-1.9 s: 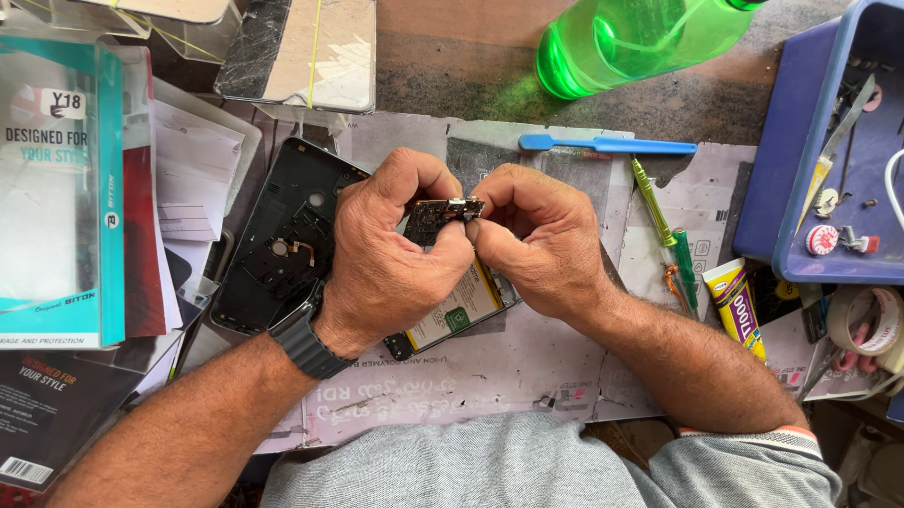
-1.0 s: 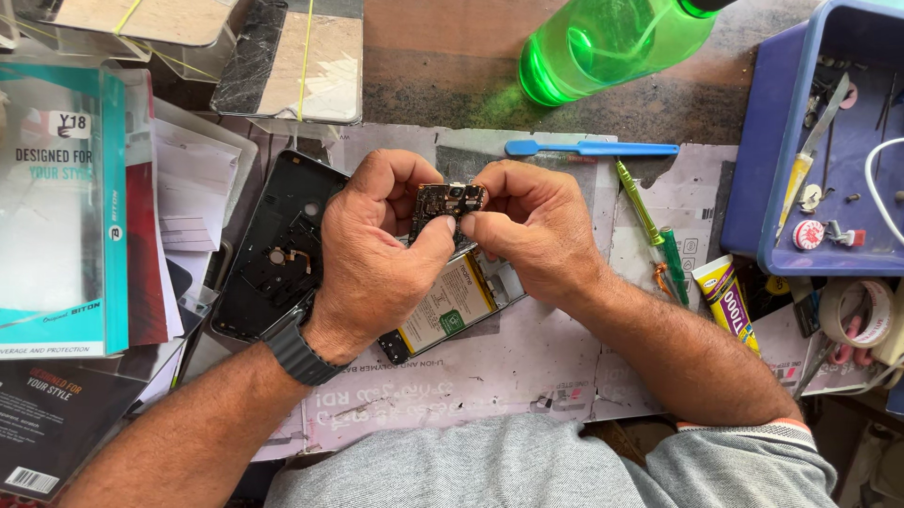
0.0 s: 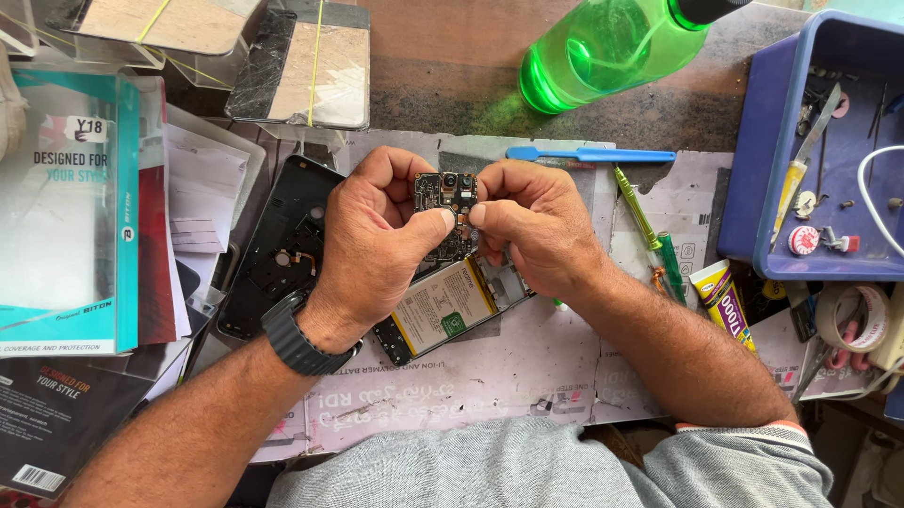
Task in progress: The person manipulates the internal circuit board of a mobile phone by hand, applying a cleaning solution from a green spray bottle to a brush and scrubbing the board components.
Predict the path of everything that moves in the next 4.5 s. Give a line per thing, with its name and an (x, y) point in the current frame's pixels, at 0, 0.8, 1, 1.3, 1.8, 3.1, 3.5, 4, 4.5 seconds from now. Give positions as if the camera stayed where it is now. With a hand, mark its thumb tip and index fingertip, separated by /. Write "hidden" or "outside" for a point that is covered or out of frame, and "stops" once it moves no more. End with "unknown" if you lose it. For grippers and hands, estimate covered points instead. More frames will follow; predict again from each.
phone circuit board: (445, 209) (442, 210) (453, 205) (447, 204) (437, 203) (438, 205) (440, 206) (440, 207) (461, 234)
blue toothbrush: (592, 154) (592, 154) (592, 151) (588, 135) (544, 191) (538, 202) (542, 209) (544, 214) (560, 195)
left hand: (444, 213)/(435, 182) (443, 208)/(439, 186) (451, 204)/(449, 179) (458, 213)/(447, 185) (438, 200)/(432, 178) (440, 201)/(435, 176) (442, 204)/(436, 179) (444, 205)/(438, 180) (463, 223)/(465, 195)
right hand: (479, 212)/(477, 209) (651, 172)/(662, 146) (610, 175)/(613, 134) (592, 142)/(596, 120) (559, 216)/(535, 181) (552, 216)/(528, 193) (554, 221)/(531, 198) (558, 224)/(535, 199) (514, 234)/(508, 199)

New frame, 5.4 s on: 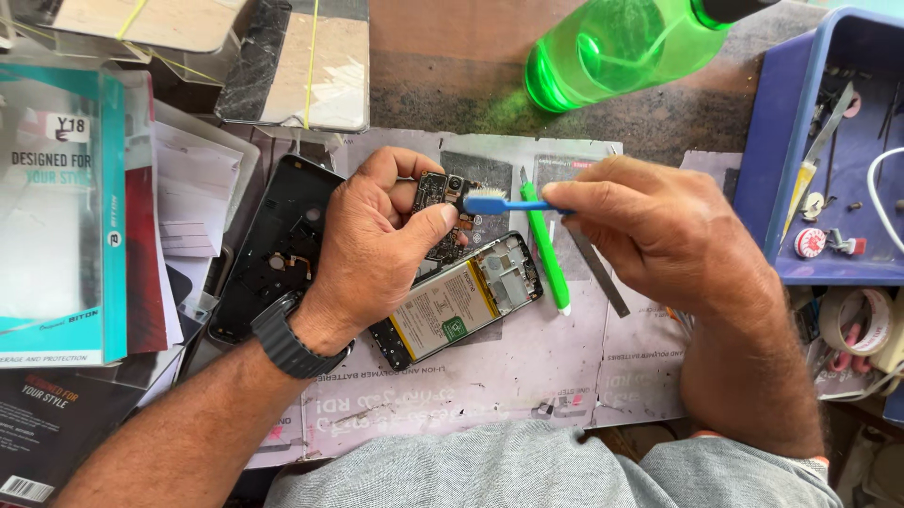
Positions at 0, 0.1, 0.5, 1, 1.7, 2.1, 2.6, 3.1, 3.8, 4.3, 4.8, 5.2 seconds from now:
phone circuit board: (442, 212) (448, 209) (449, 213) (453, 211) (455, 207) (447, 197) (443, 188) (492, 229) (444, 208) (424, 212) (403, 226) (406, 216)
blue toothbrush: (551, 206) (551, 212) (555, 195) (544, 199) (514, 202) (513, 221) (513, 226) (557, 211) (481, 276) (465, 315) (506, 205) (489, 195)
left hand: (451, 209)/(443, 179) (451, 208)/(445, 180) (453, 210)/(450, 174) (459, 214)/(456, 177) (435, 225)/(451, 164) (425, 217)/(433, 160) (422, 206)/(434, 152) (450, 236)/(484, 195) (435, 176)/(452, 132) (357, 174)/(434, 129) (315, 161)/(446, 158) (314, 150)/(446, 153)
right hand: (568, 215)/(549, 192) (568, 223)/(549, 197) (565, 215)/(552, 182) (558, 214)/(544, 182) (531, 214)/(512, 183) (532, 227)/(511, 202) (535, 227)/(513, 207) (505, 240)/(518, 222) (463, 246)/(463, 224) (449, 278)/(449, 250) (526, 231)/(523, 184) (515, 232)/(495, 187)

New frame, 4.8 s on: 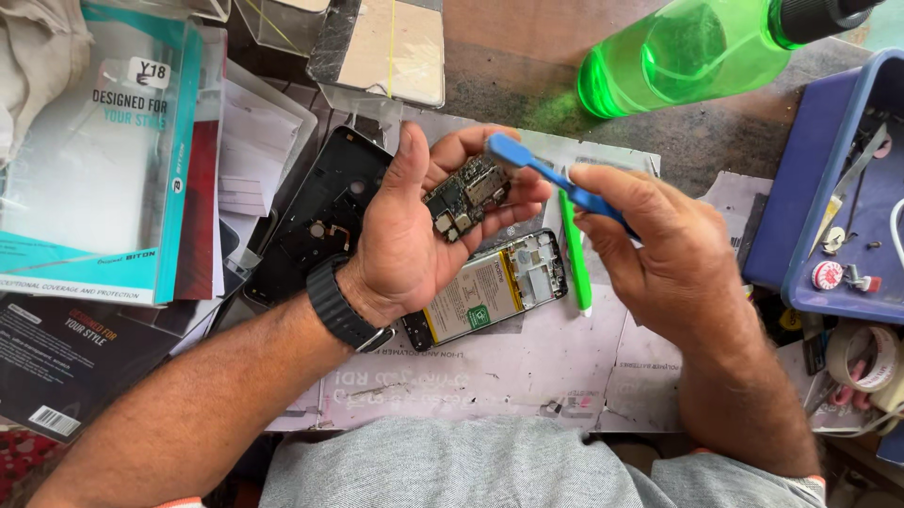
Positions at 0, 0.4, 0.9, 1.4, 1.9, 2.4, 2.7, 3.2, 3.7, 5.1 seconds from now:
phone circuit board: (465, 196) (465, 189) (450, 174) (474, 174) (479, 158) (480, 171) (477, 160) (477, 164) stops
blue toothbrush: (568, 185) (544, 184) (544, 193) (597, 163) (605, 168) stops
green spray bottle: (688, 56) (688, 56) (688, 56) (688, 56) (802, 16) (857, 13) (790, 40) (764, 57) (763, 61) (603, 238)
left hand: (399, 124)/(510, 140) (395, 116)/(508, 137) (376, 98)/(487, 120) (410, 105)/(511, 125) (424, 78)/(520, 112) (425, 83)/(518, 118) (425, 79)/(515, 115) (426, 75)/(516, 116) (432, 82)/(522, 119) (416, 82)/(521, 116)
right hand: (576, 216)/(583, 169) (561, 221)/(551, 173) (565, 225)/(553, 184) (604, 183)/(626, 164) (680, 43)/outside (732, 18)/outside (717, 94)/outside (652, 112)/outside (675, 116)/outside (557, 249)/(564, 168)

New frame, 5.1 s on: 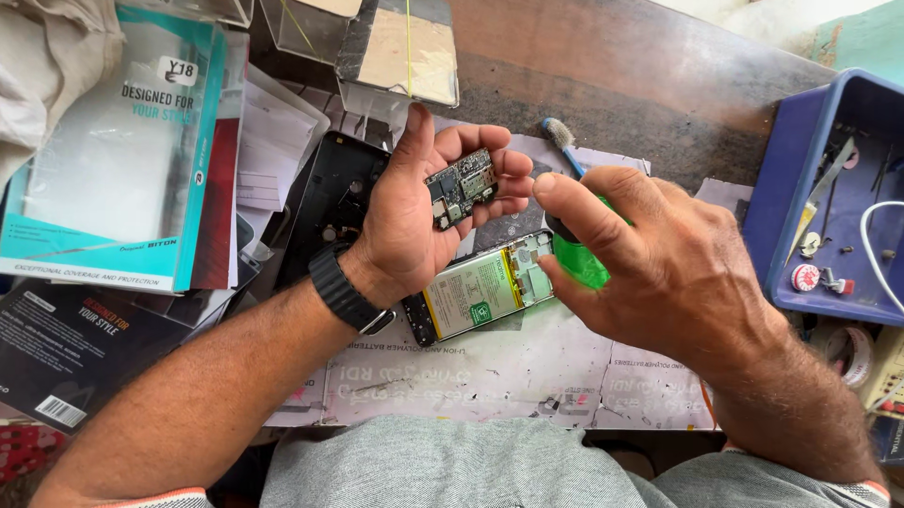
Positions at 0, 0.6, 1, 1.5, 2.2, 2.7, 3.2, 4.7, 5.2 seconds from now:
phone circuit board: (460, 188) (460, 190) (460, 191) (476, 194) (456, 194) (462, 192) (461, 195) (471, 205) (469, 201)
blue toothbrush: (576, 167) (576, 167) (576, 167) (576, 167) (600, 167) (514, 230) (508, 221) (498, 240) (489, 270)
green spray bottle: (582, 247) (614, 247) (685, 191) (699, 72) (670, 86) stops
left hand: (401, 105)/(503, 136) (402, 110)/(502, 143) (404, 111)/(504, 144) (423, 120)/(510, 149) (397, 123)/(494, 148) (401, 120)/(500, 147) (399, 125)/(497, 150) (401, 125)/(507, 151) (390, 126)/(503, 152)
right hand: (542, 261)/(543, 182) (571, 251)/(595, 182) (616, 200)/(733, 99) (651, 80)/(873, 2) (615, 192)/(634, 180) (560, 244)/(543, 219) (554, 252)/(538, 214) (529, 279)/(527, 238) (529, 306)/(525, 267)

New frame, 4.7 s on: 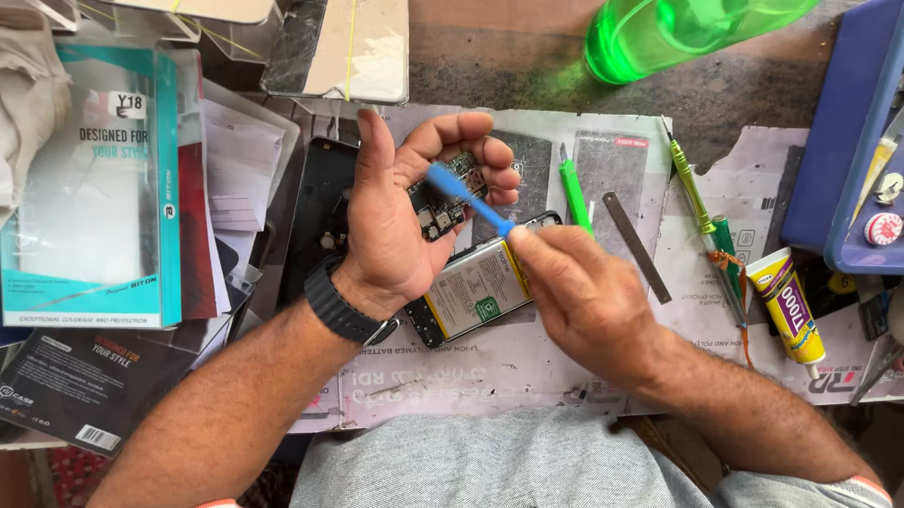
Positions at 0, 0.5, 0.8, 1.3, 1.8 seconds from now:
blue toothbrush: (497, 222) (490, 255) (498, 255) (492, 226) (506, 202)
right hand: (526, 270)/(515, 230) (527, 299)/(515, 262) (533, 297)/(517, 259) (528, 272)/(513, 236) (540, 253)/(522, 218)

